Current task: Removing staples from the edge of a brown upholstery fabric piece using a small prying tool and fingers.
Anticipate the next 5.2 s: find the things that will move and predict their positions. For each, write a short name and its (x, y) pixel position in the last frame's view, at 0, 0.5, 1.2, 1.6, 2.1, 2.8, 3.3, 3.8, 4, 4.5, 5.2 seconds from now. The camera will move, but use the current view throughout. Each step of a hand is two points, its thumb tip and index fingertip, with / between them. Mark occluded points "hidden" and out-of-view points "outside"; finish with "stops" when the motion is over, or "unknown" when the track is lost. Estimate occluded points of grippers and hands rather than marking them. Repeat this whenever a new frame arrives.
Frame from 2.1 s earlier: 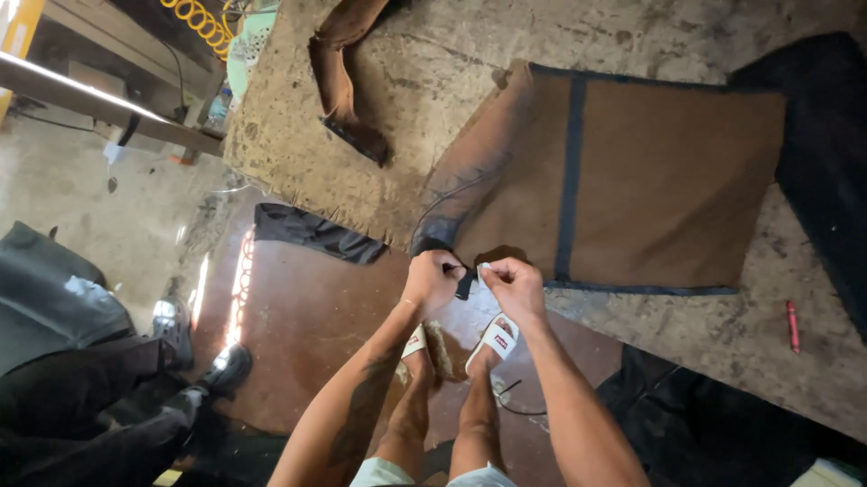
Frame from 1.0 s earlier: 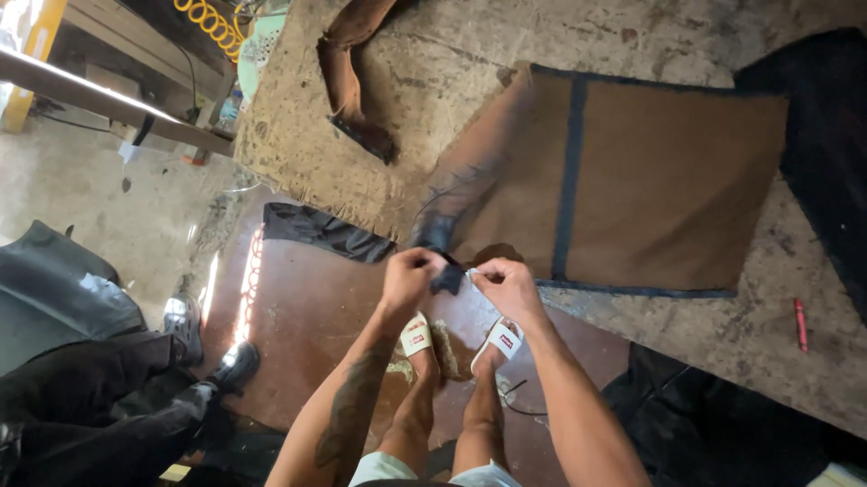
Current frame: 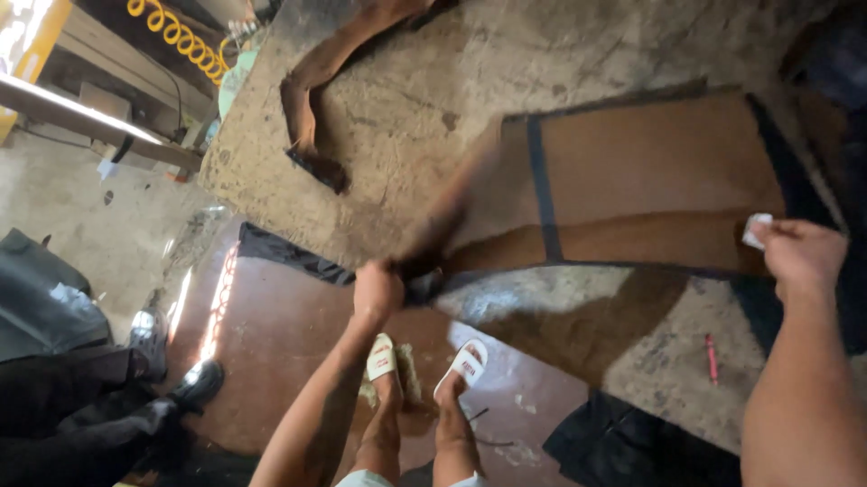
brown upholstery panel with black trim: (596, 193) (575, 206) (565, 212) (572, 213) (573, 213) (567, 214) (567, 211) (563, 220) (566, 214) (566, 221) (563, 214)
small white blade tool: (756, 230) (532, 303) (500, 321) (477, 303) (469, 317) (470, 312) (459, 312) (454, 315) (455, 310) (491, 304) (693, 250)
left hand: (392, 270)/(395, 262) (401, 195)/(398, 195) (471, 318)/(459, 308) (464, 328)/(456, 318) (459, 323)/(457, 319) (442, 322)/(444, 318) (439, 320)/(437, 317) (429, 324)/(425, 320) (426, 322)/(425, 316) (424, 314)/(420, 301) (385, 174)/(386, 165)
right hand: (745, 226)/(755, 224) (530, 305)/(530, 298) (499, 317)/(500, 316) (484, 301)/(485, 300) (466, 316)/(470, 310) (468, 311)/(469, 307) (459, 315)/(460, 312) (455, 314)/(456, 313) (453, 315)/(454, 314) (498, 306)/(498, 304) (696, 241)/(704, 246)

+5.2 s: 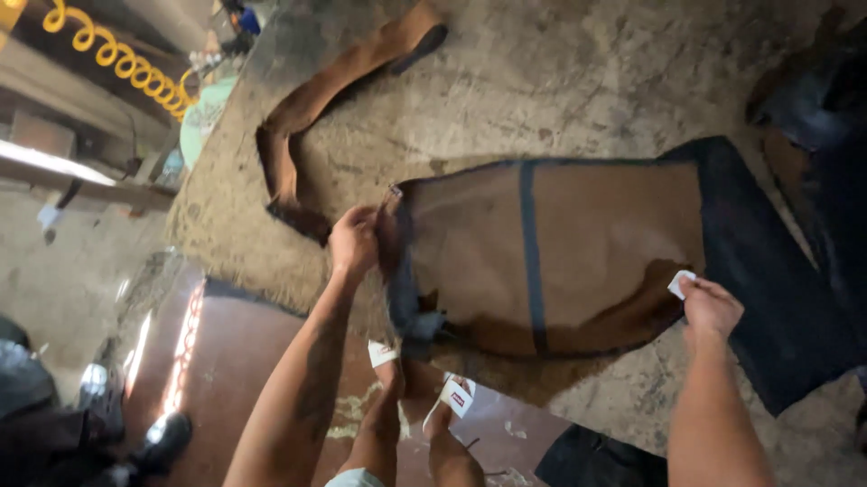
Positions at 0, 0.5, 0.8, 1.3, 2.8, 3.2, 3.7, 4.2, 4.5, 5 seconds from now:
brown upholstery panel with black trim: (555, 254) (553, 254) (571, 174) (555, 164) (559, 181) (558, 181) (555, 179) (551, 183) (549, 185) (559, 185)
small white blade tool: (680, 284) (672, 268) (729, 152) (503, 263) (473, 310) (476, 307) (471, 314) (466, 312) (462, 320) (464, 319)
left hand: (371, 218)/(371, 208) (402, 220)/(399, 204) (386, 195)/(380, 190) (465, 299)/(450, 294) (464, 319)/(461, 318) (457, 324)/(454, 322) (454, 328)/(447, 327) (449, 333)/(440, 329) (448, 332)/(437, 331) (441, 329)/(433, 330)
right hand: (682, 275)/(690, 279) (677, 261)/(688, 260) (733, 160)/(739, 153) (503, 261)/(500, 259) (476, 312)/(475, 307) (476, 309)/(476, 304) (472, 317)/(472, 312) (467, 313)/(467, 309) (467, 318)/(466, 313) (467, 321)/(466, 317)

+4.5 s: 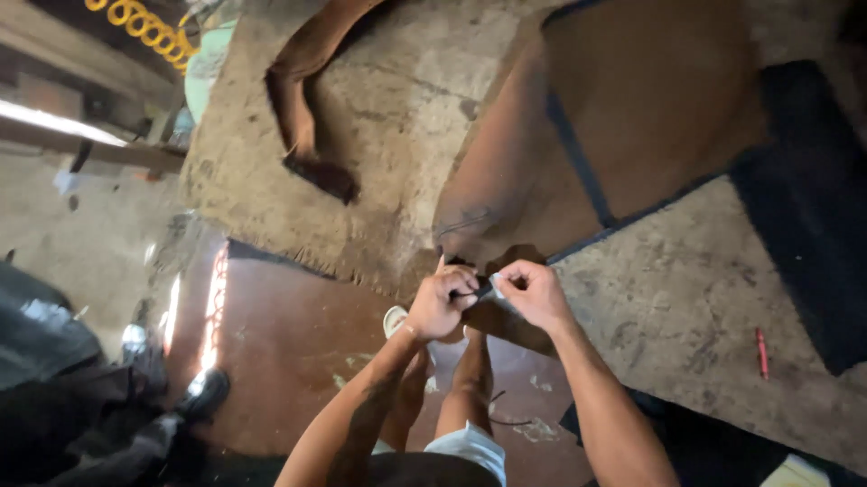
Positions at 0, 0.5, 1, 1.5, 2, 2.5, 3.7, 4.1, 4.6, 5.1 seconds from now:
small white blade tool: (497, 284) (500, 283) (500, 285) (521, 267) (507, 269) (488, 289) (478, 286) (478, 287) (476, 282) (475, 293)
left hand: (484, 297)/(472, 296) (477, 294)/(468, 295) (469, 296)/(460, 300) (502, 298)/(491, 288) (484, 305)/(472, 296) (474, 292)/(474, 290) (462, 293)/(462, 294) (459, 287)/(461, 290) (453, 292)/(455, 291) (456, 294)/(462, 294)
right hand: (503, 281)/(502, 277) (503, 285)/(503, 280) (500, 289)/(497, 283) (522, 264)/(523, 259) (500, 268)/(502, 264) (485, 287)/(486, 283) (478, 284)/(479, 285) (478, 287)/(478, 285) (480, 288)/(482, 286) (475, 293)/(475, 292)

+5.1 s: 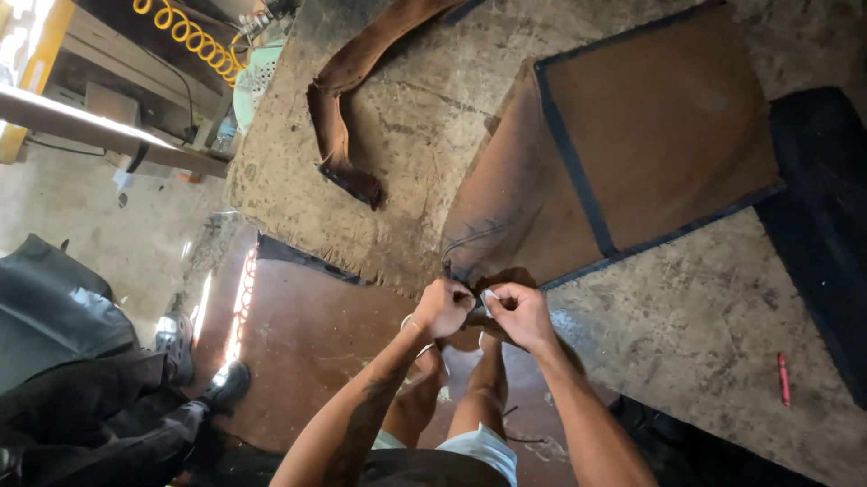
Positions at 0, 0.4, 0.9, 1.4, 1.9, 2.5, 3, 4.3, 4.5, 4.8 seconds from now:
small white blade tool: (488, 300) (489, 297) (498, 300) (512, 286) (502, 297) (507, 299) (492, 308) (492, 310) (478, 314) (480, 315)
left hand: (470, 301)/(475, 301) (471, 302)/(475, 302) (463, 306)/(467, 302) (487, 258)/(479, 231) (471, 238)/(466, 210) (486, 325)/(475, 312) (476, 316)/(476, 314) (471, 319)/(466, 311) (466, 315)/(463, 312) (464, 313)/(463, 309)
right hand: (488, 301)/(488, 300) (487, 303)/(489, 301) (501, 300)/(501, 300) (507, 278)/(508, 281) (497, 292)/(503, 298) (504, 293)/(506, 299) (490, 311)/(494, 314) (491, 308)/(491, 310) (480, 313)/(481, 317) (477, 311)/(479, 316)

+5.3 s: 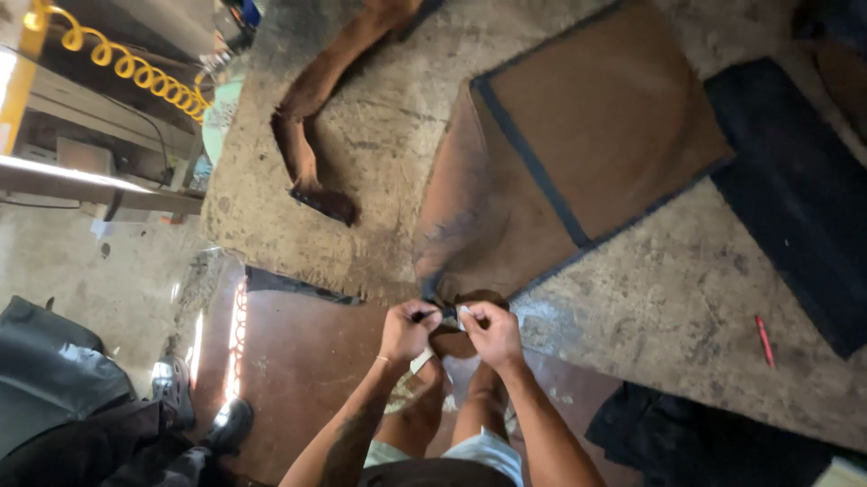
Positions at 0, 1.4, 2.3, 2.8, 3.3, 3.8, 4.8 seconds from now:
brown upholstery panel with black trim: (562, 152) (539, 156) (569, 134) (563, 136) (566, 146) (571, 151) (563, 153)
small white blade tool: (462, 317) (686, 158) (522, 285) (530, 275) (510, 298) (508, 308) (531, 294)
left hand: (441, 311)/(439, 307) (375, 213)/(360, 209) (431, 237)/(419, 216) (498, 310)/(492, 302) (496, 316)/(492, 320) (492, 302)/(493, 299) (478, 313)/(478, 312)
right hand: (459, 312)/(464, 315) (691, 146)/(699, 148) (516, 281)/(515, 281) (530, 278)/(532, 272) (509, 295)/(513, 293) (508, 306)/(510, 307) (524, 293)/(524, 293)

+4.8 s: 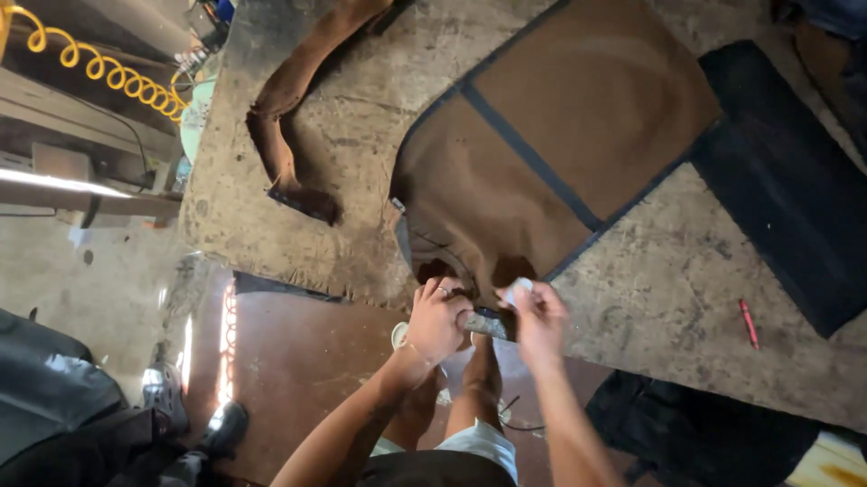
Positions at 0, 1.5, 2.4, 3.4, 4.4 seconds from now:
brown upholstery panel with black trim: (545, 149) (545, 155) (546, 139) (536, 144) (555, 170)
small white blade tool: (519, 291) (566, 317) (579, 261) (544, 279) (557, 332)
left hand: (466, 312)/(466, 311) (509, 273)/(498, 289) (550, 255)/(551, 251) (528, 280)/(529, 275) (537, 337)/(538, 342)
right hand: (512, 290)/(512, 290) (562, 309)/(558, 306) (579, 263)/(581, 274) (541, 276)/(548, 284) (558, 328)/(547, 318)

